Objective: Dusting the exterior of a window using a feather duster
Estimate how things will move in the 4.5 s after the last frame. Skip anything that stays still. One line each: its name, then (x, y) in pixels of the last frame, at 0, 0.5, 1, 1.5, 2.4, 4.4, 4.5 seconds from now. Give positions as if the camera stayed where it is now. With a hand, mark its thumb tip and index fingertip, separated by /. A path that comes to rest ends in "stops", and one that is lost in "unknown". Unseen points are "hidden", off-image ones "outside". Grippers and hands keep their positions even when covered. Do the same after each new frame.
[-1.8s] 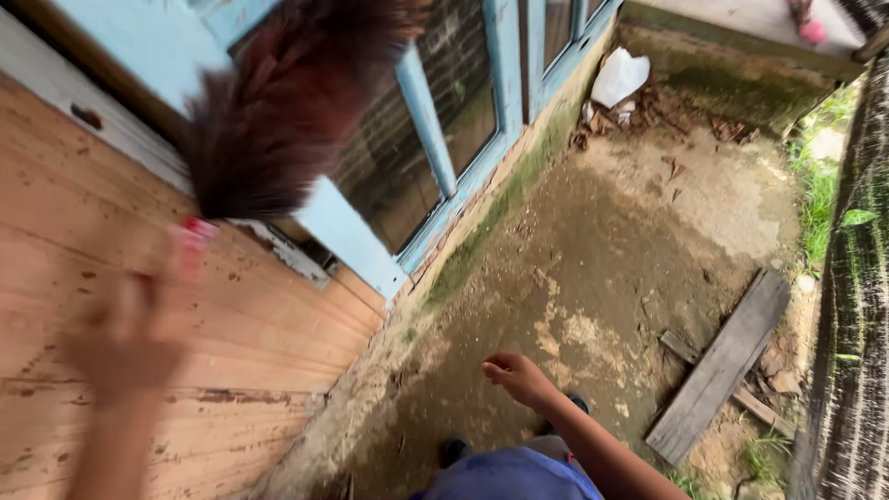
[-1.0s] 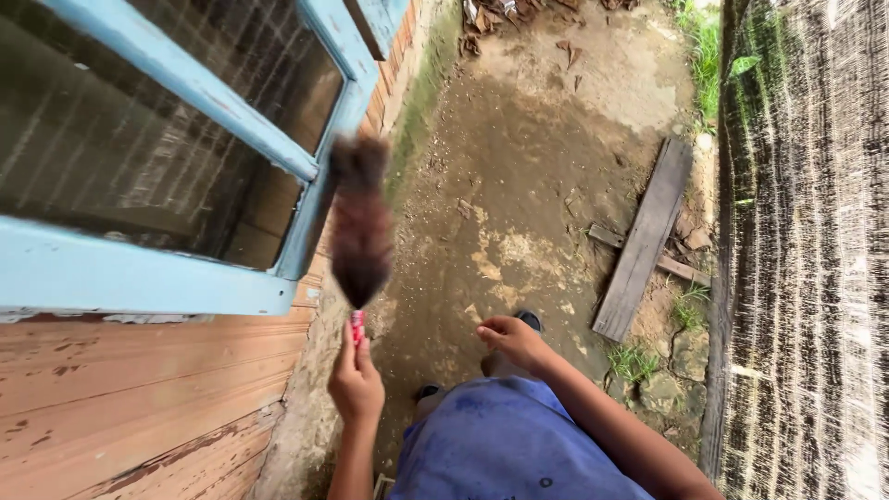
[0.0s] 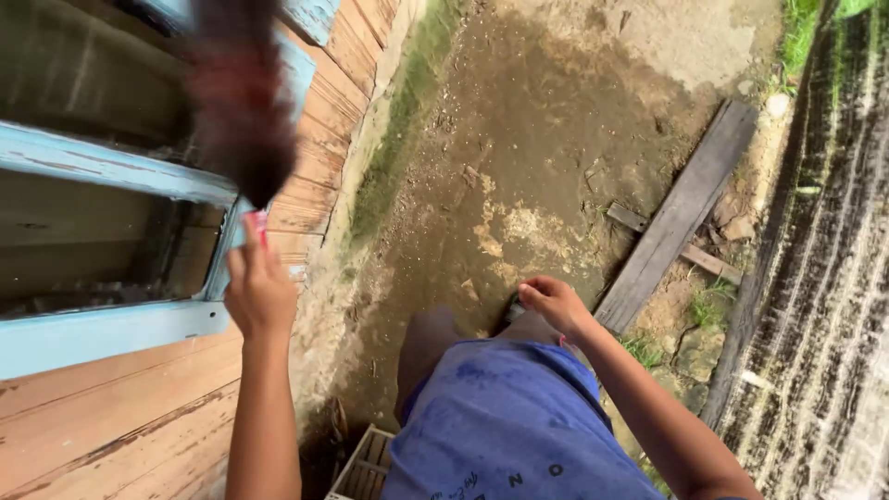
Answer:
brown feather duster with red handle: (243, 111) (322, 36) outside outside outside hidden outside
left hand: (271, 247)/(247, 216) (322, 157)/(309, 126) (370, 24)/outside (456, 7)/(446, 1) outside unknown
right hand: (521, 288)/(517, 289) (511, 242)/(508, 243) (476, 126)/(480, 130) (520, 47)/(516, 53) outside unknown

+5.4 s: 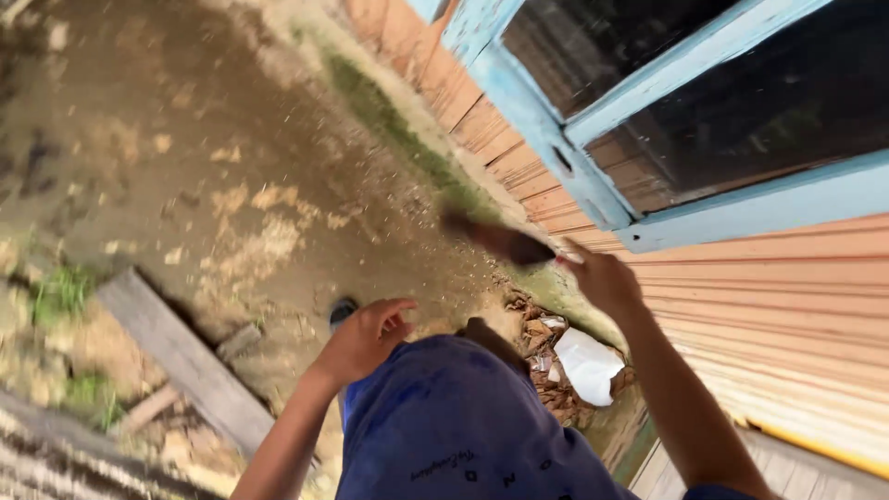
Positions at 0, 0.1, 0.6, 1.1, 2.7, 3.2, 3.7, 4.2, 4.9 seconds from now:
brown feather duster with red handle: (503, 242) (511, 254) (569, 289) (627, 192) hidden hidden (530, 188) (557, 54) outside
left hand: (410, 328)/(419, 306) (417, 338)/(423, 316) (536, 377)/(528, 351) (561, 373)/(560, 348) unknown
right hand: (571, 258)/(569, 246) (583, 265)/(578, 246) (635, 317)/(625, 305) (712, 294)/(696, 288) outside outside (568, 188)/(559, 162) (583, 198)/(583, 157) (577, 67)/(600, 22)

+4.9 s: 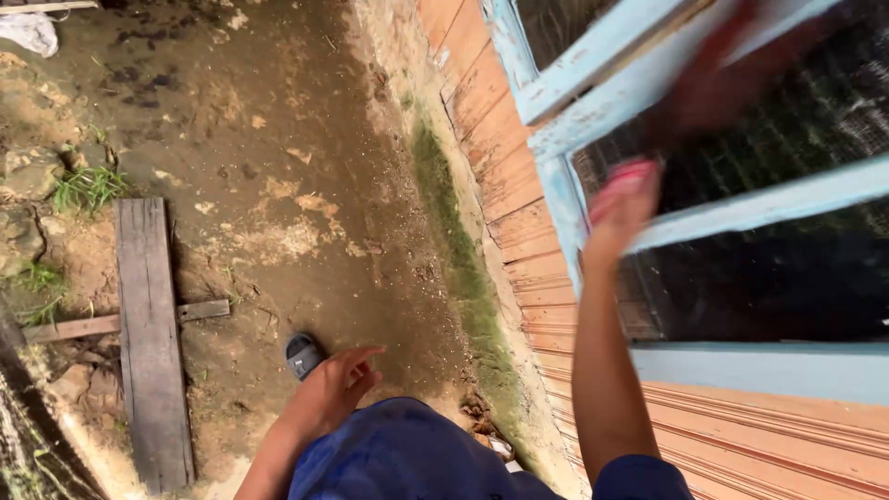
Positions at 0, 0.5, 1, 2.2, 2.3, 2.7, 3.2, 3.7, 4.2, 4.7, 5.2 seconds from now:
brown feather duster with red handle: (708, 90) outside (399, 167) (338, 9) (322, 19) outside outside outside outside outside (443, 7)
left hand: (380, 372)/(387, 349) (305, 337)/(313, 314) (315, 283)/(315, 270) outside outside (251, 4)/(261, 13) outside outside outside outside outside
right hand: (622, 201)/(649, 178) (604, 132)/(604, 115) (437, 168)/(433, 186) (356, 62)/(359, 85) (352, 54)/(351, 77) outside/(479, 2) outside outside unknown

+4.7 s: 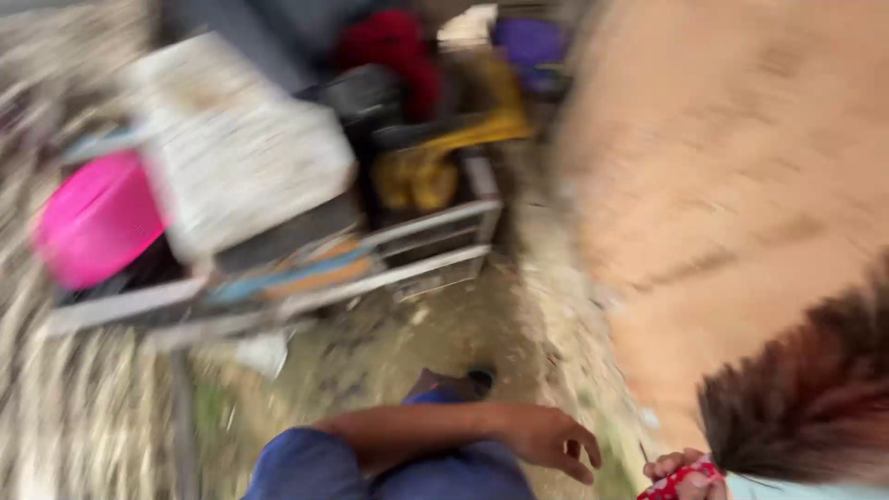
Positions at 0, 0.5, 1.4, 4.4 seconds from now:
brown feather duster with red handle: (808, 400) outside outside outside
left hand: (589, 487)/(595, 475) outside (662, 464)/(649, 474) outside
right hand: outside/(658, 488) outside outside outside

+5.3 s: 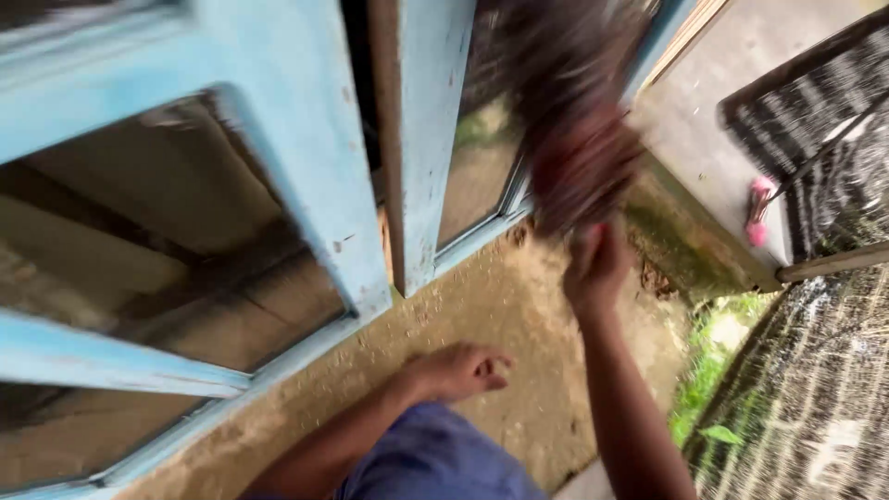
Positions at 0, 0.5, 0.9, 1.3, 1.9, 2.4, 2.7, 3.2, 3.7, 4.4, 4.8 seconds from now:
brown feather duster with red handle: (576, 132) (642, 73) (662, 22) (650, 10) outside outside outside (513, 100) (493, 141) (518, 166) (533, 160)
left hand: (504, 381)/(509, 366) (545, 308)/(527, 312) (596, 263)/(585, 277) (648, 278)/(644, 284) (642, 192)/(628, 192) (628, 258)/(625, 259) (659, 267)/(653, 268) (660, 287)/(656, 289) (672, 284)/(664, 284) (664, 250)/(657, 250) (669, 239)/(658, 240)
right hand: (588, 236)/(584, 235) (650, 145)/(641, 156) (679, 107)/(670, 110) (696, 48)/(683, 50) outside outside outside (580, 102)/(554, 94) (563, 149)/(544, 153) (587, 152)/(565, 153) (604, 150)/(577, 149)

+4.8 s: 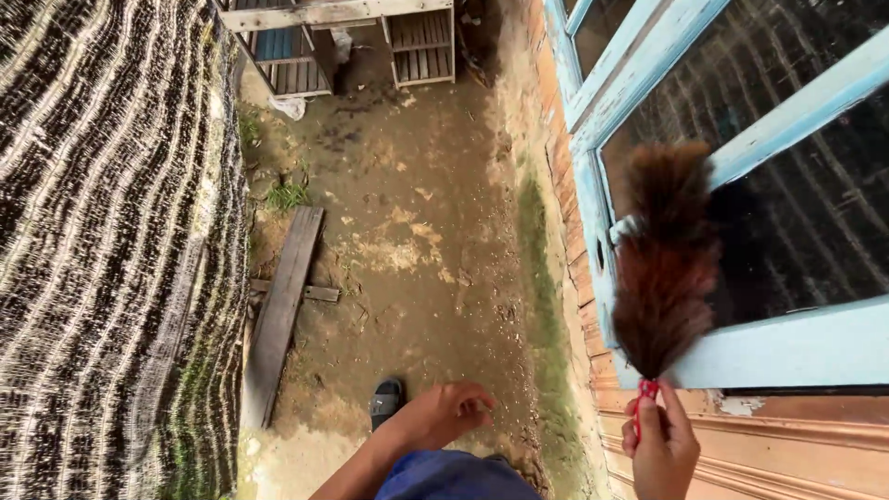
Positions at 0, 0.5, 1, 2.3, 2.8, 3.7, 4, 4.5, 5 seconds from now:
brown feather duster with red handle: (664, 271) (627, 267) (644, 269) (669, 250) (576, 273) (630, 153) (643, 186) (608, 243) (602, 295)
left hand: (487, 420)/(492, 412) (478, 402)/(481, 399) (473, 404)/(479, 399) (495, 395)/(502, 398) (474, 398)/(475, 404) (419, 386)/(408, 400) (447, 386)/(448, 387) (464, 404)/(462, 401) (495, 422)/(498, 417)
right hand: (647, 400)/(658, 376) (633, 380)/(638, 357) (636, 384)/(631, 365) (640, 375)/(650, 355) (578, 384)/(587, 364) (611, 269)/(624, 254) (617, 303)/(601, 301) (611, 339)/(587, 348) (598, 388)/(586, 414)

